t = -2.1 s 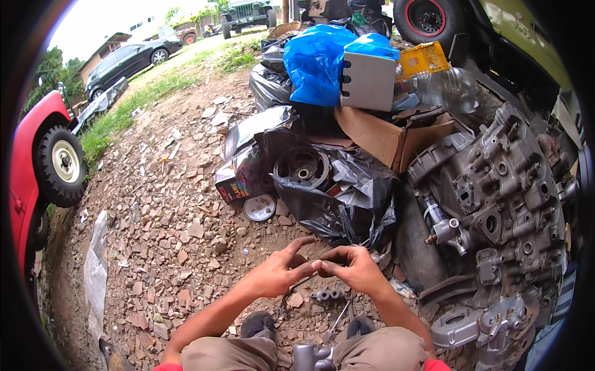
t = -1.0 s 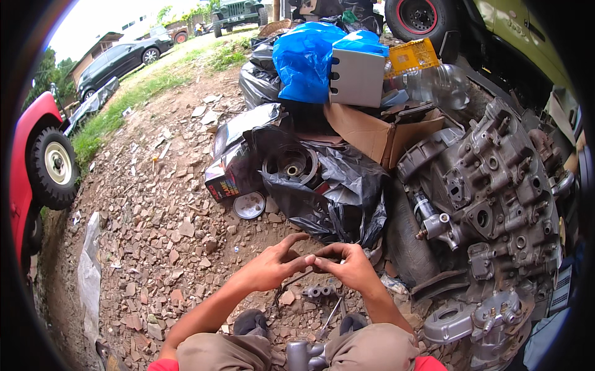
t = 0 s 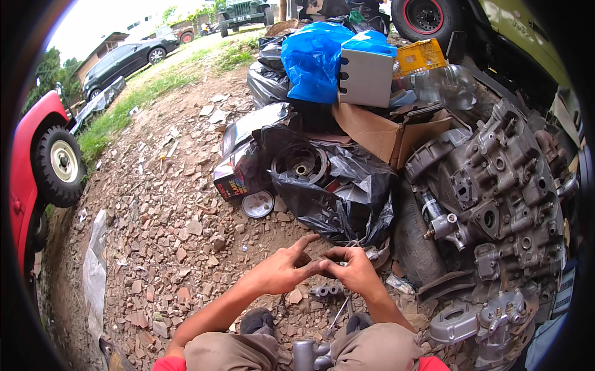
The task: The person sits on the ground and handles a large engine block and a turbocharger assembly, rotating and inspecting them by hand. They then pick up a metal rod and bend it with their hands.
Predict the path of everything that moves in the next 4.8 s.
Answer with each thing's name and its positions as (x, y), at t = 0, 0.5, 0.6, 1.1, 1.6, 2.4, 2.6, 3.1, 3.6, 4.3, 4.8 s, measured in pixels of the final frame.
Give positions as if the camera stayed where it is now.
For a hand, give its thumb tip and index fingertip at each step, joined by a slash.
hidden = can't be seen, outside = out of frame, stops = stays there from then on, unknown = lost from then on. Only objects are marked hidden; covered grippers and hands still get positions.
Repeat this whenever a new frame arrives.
left hand: (327, 267)/(314, 246) (327, 273)/(308, 273) (327, 272)/(308, 274) (334, 271)/(311, 275) (328, 274)/(308, 271) stops
right hand: (322, 263)/(320, 262) (323, 262)/(322, 261) (320, 264)/(319, 262) (323, 260)/(321, 259) (325, 264)/(321, 256) (323, 264)/(319, 261) (326, 262)/(321, 261) (323, 264)/(319, 260) (327, 254)/(325, 248) (323, 261)/(324, 259) (323, 260)/(323, 258)

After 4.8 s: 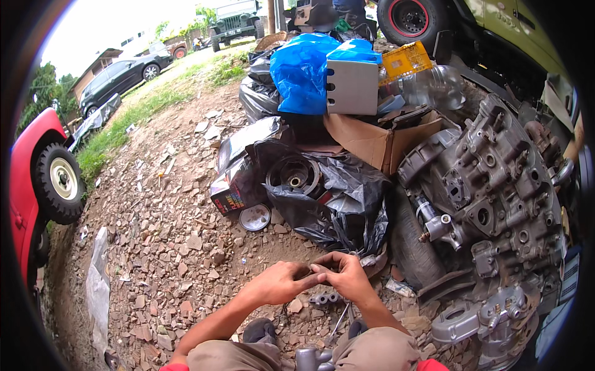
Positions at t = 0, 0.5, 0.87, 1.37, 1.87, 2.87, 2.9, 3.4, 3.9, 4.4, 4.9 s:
left hand: (318, 273)/(305, 278) (318, 277)/(305, 280) (325, 289)/(310, 284) (318, 280)/(305, 283) (317, 278)/(302, 284) (314, 271)/(302, 281) stops

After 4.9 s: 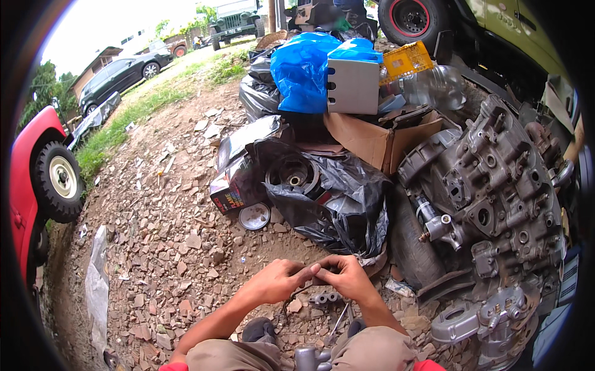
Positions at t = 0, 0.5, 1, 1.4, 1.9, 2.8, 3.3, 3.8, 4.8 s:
small rusty-brown curved piece: (316, 266) (316, 271) (315, 270) (317, 270) (315, 271) (321, 274) (321, 274) (318, 279) (316, 273)
left hand: (316, 269)/(302, 282) (319, 270)/(304, 283) (315, 271)/(302, 282) (312, 268)/(300, 279) (317, 268)/(305, 279) (312, 261)/(300, 278) (315, 272)/(309, 267) (313, 271)/(309, 269) (310, 260)/(305, 271)
right hand: (315, 270)/(314, 270) (315, 271)/(313, 270) (317, 271)/(314, 270) (323, 270)/(321, 270) (318, 269)/(315, 267) (324, 267)/(323, 261) (320, 266)/(319, 261) (323, 272)/(320, 262) (326, 263)/(321, 260)

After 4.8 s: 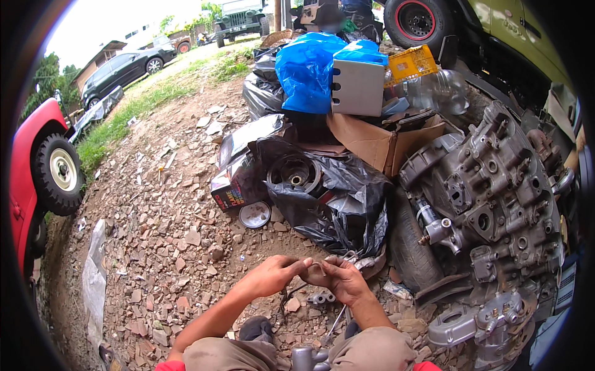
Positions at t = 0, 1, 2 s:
left hand: (310, 260)/(305, 271) (317, 266)/(307, 277) (318, 279)/(305, 276)
right hand: (326, 264)/(321, 261) (316, 278)/(313, 268) (319, 288)/(319, 283)

